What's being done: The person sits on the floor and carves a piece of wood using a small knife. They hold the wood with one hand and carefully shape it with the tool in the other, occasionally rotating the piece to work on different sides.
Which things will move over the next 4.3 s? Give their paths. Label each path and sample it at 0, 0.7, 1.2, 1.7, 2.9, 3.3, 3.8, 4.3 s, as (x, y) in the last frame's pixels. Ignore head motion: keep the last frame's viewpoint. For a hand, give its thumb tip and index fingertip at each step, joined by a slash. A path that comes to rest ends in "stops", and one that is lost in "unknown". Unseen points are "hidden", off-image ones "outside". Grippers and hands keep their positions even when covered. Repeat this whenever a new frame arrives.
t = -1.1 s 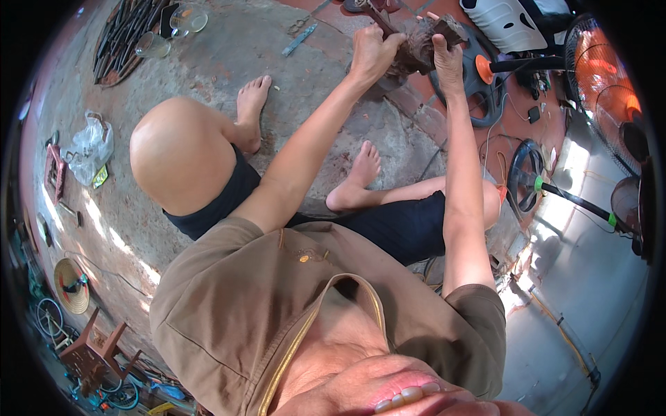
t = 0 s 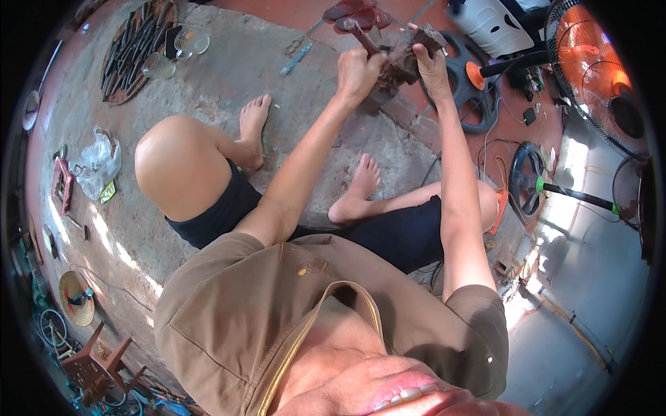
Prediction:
dark brown gnarled piece of wood: (396, 62) (397, 56) (398, 68) (402, 74) (402, 76) stops
right hand: (417, 43)/(410, 25) (410, 43)/(405, 28) (403, 67)/(411, 41) (400, 79)/(417, 49) (505, 206)/(494, 192) (490, 174)/(484, 170) stops

